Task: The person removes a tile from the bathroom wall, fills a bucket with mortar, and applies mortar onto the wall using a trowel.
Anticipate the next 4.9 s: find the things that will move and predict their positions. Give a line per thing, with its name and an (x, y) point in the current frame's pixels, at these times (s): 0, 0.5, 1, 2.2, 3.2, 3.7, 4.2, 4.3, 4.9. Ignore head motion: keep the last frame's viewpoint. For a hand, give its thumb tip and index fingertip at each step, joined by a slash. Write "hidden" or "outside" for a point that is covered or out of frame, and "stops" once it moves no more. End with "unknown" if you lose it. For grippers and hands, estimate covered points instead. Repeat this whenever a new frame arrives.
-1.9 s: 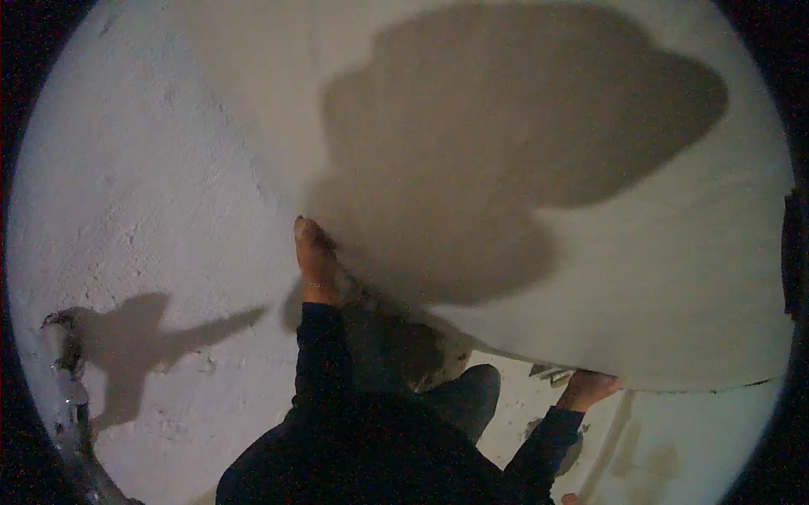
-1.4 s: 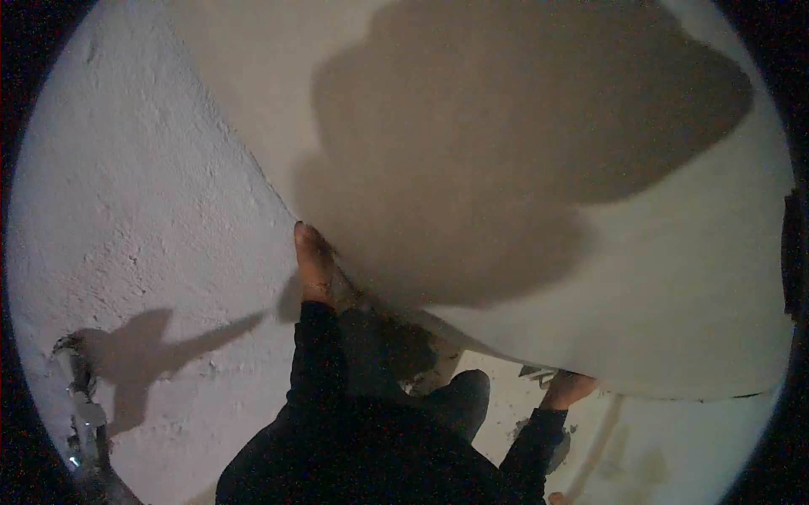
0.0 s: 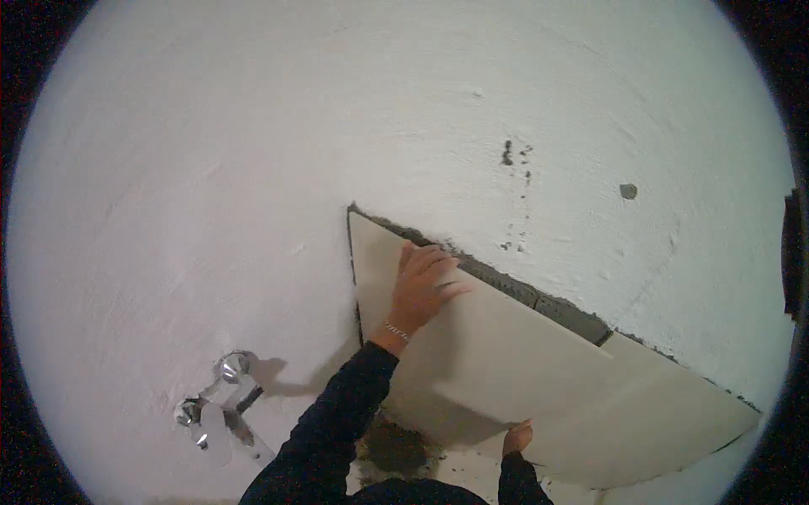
large beige wall tile: (455, 360) (465, 381) (468, 377) (483, 387) (475, 367) (478, 362) (476, 349) (471, 350) (456, 339)
left hand: (463, 285)/(454, 264) (456, 295)/(444, 272) (468, 283)/(455, 258) (420, 311)/(409, 288) (429, 305)/(427, 274) (433, 296)/(430, 268) (450, 292)/(445, 266) (453, 292)/(445, 268) (368, 293)/(343, 282)
right hand: (522, 420)/(520, 425) (512, 469)/(513, 477) outside (490, 448)/(485, 453) (509, 427)/(510, 433) (515, 421)/(512, 427) (514, 431)/(514, 434) stops

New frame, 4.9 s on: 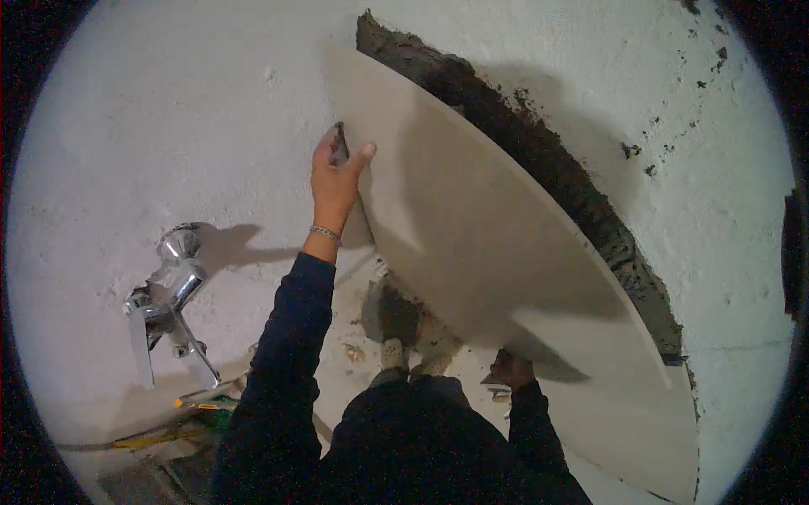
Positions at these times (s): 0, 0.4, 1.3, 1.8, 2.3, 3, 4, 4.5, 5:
large beige wall tile: (480, 234) (494, 203) (490, 215) (467, 221) (469, 223) (467, 225) (502, 200) (490, 233) (467, 219)
left hand: (369, 147)/(338, 128) (381, 177)/(364, 165) (393, 230)/(389, 223) (378, 227)/(379, 225) (385, 226)/(385, 223) (383, 223)/(386, 226) (375, 205)/(372, 194) (390, 240)/(391, 237) (405, 276)/(411, 277)
right hand: (506, 359)/(501, 361) (508, 358)/(508, 358) (484, 344)/(474, 340) (472, 334)/(474, 336) (477, 337)/(480, 339) (476, 336)/(478, 339) (470, 331)/(468, 328) (479, 336)/(477, 334) (502, 342)/(513, 347)

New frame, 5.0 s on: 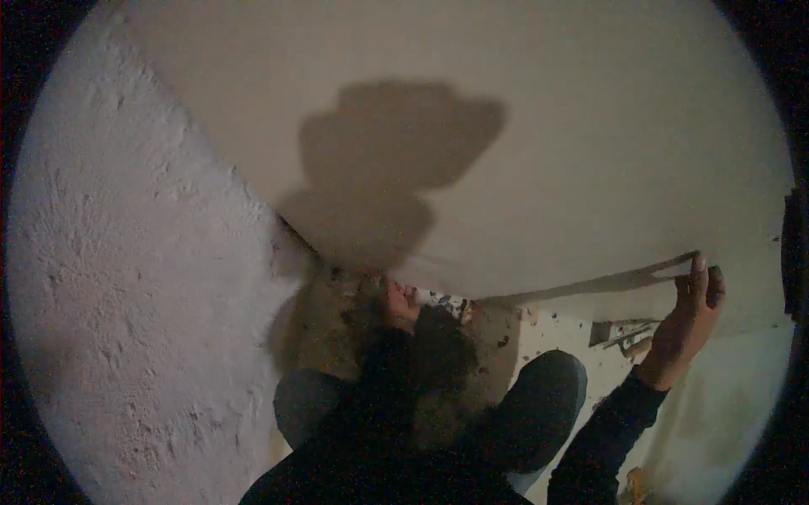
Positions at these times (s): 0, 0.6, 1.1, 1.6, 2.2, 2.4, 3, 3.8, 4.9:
large beige wall tile: (442, 88) (461, 94) (453, 100) (434, 97) (518, 68) (525, 42) outside hidden hidden
left hand: (385, 280)/(396, 275) (379, 271)/(395, 279) (381, 274)/(401, 270) (398, 273)/(396, 268) (384, 265)/(381, 258) (381, 259)/(380, 253) (405, 224)/(329, 211) (232, 141)/(199, 163) (220, 172)/(221, 174)
right hand: (705, 265)/(704, 261) (706, 269)/(710, 265) (713, 270)/(712, 269) (708, 271)/(706, 280) (691, 268)/(690, 270) (690, 269)/(689, 268) (654, 273)/(653, 262) (668, 277)/(662, 269) unknown

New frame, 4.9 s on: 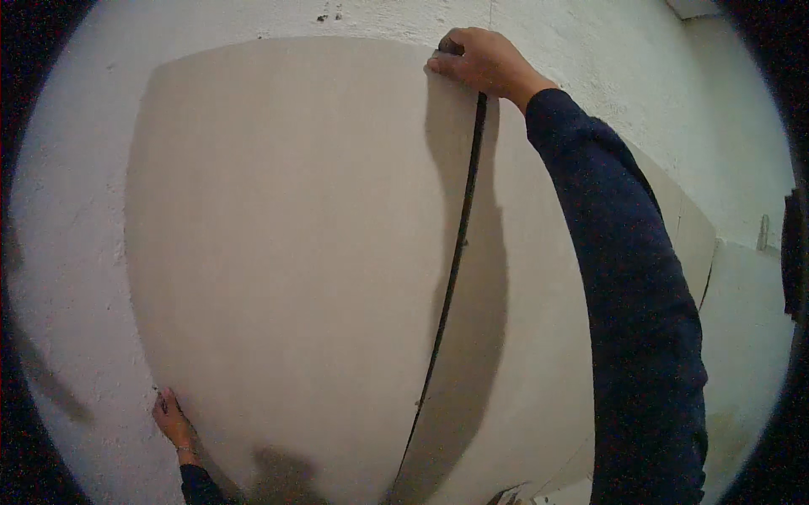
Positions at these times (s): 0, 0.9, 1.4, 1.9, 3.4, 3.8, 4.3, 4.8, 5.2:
large beige wall tile: (291, 265) (294, 311) (305, 364) (279, 351) (241, 349) (231, 339) (272, 329) (297, 274) (292, 252)
left hand: (167, 393)/(165, 395) (174, 375)/(165, 373) (170, 381)/(154, 375) (163, 378)/(152, 373) (155, 368)/(144, 354) (156, 379)/(144, 360) (159, 380)/(153, 361) (168, 369)/(164, 369) (172, 377)/(155, 377)

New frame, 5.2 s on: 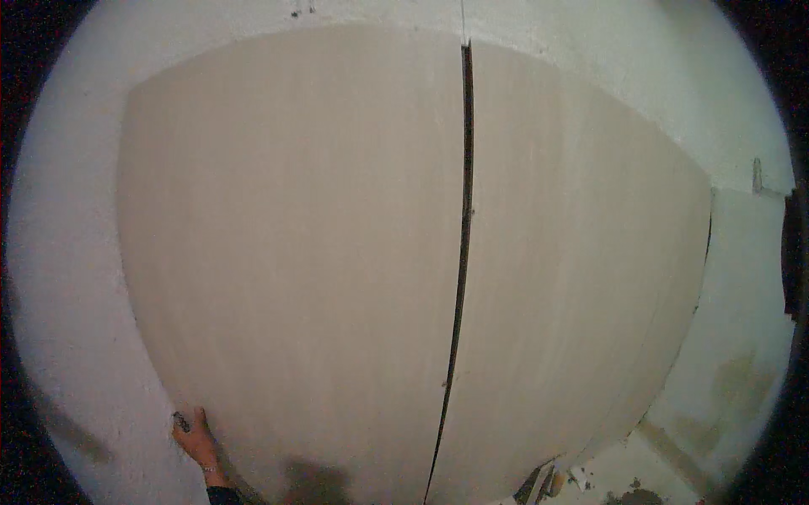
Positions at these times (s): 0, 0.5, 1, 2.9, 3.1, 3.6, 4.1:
large beige wall tile: (291, 265) (287, 275) (268, 274) (270, 225) (268, 219) (271, 205) (240, 195)
left hand: (195, 410)/(177, 413) (194, 405)/(176, 407) (188, 406)/(172, 411) (154, 125)/(151, 118) (153, 121)/(148, 118) (156, 115)/(152, 111) (154, 121)/(153, 114)
right hand: (416, 458)/(405, 460) (430, 25)/(435, 17) (398, 45)/(414, 38) (553, 35)/(553, 47) (554, 30)/(552, 43) (558, 29)/(555, 43) (560, 46)/(556, 56)

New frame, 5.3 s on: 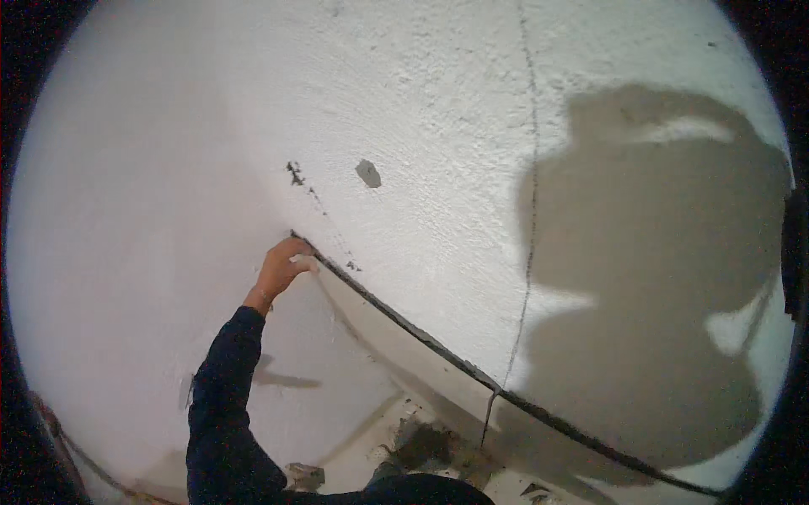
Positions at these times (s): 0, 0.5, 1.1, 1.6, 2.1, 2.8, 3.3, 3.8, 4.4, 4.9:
large beige wall tile: (404, 366) (406, 364) (409, 361) (384, 371) (373, 375) (354, 372) (357, 369) (364, 358) (362, 362) (399, 349)
left hand: (314, 266)/(309, 253) (311, 263)/(306, 249) (321, 263)/(313, 249) (329, 256)/(325, 239) (319, 293)/(311, 274) (329, 492)/(328, 485) (286, 237)/(285, 225) (305, 237)/(300, 228) (304, 239)/(299, 229) (309, 233)/(304, 223)

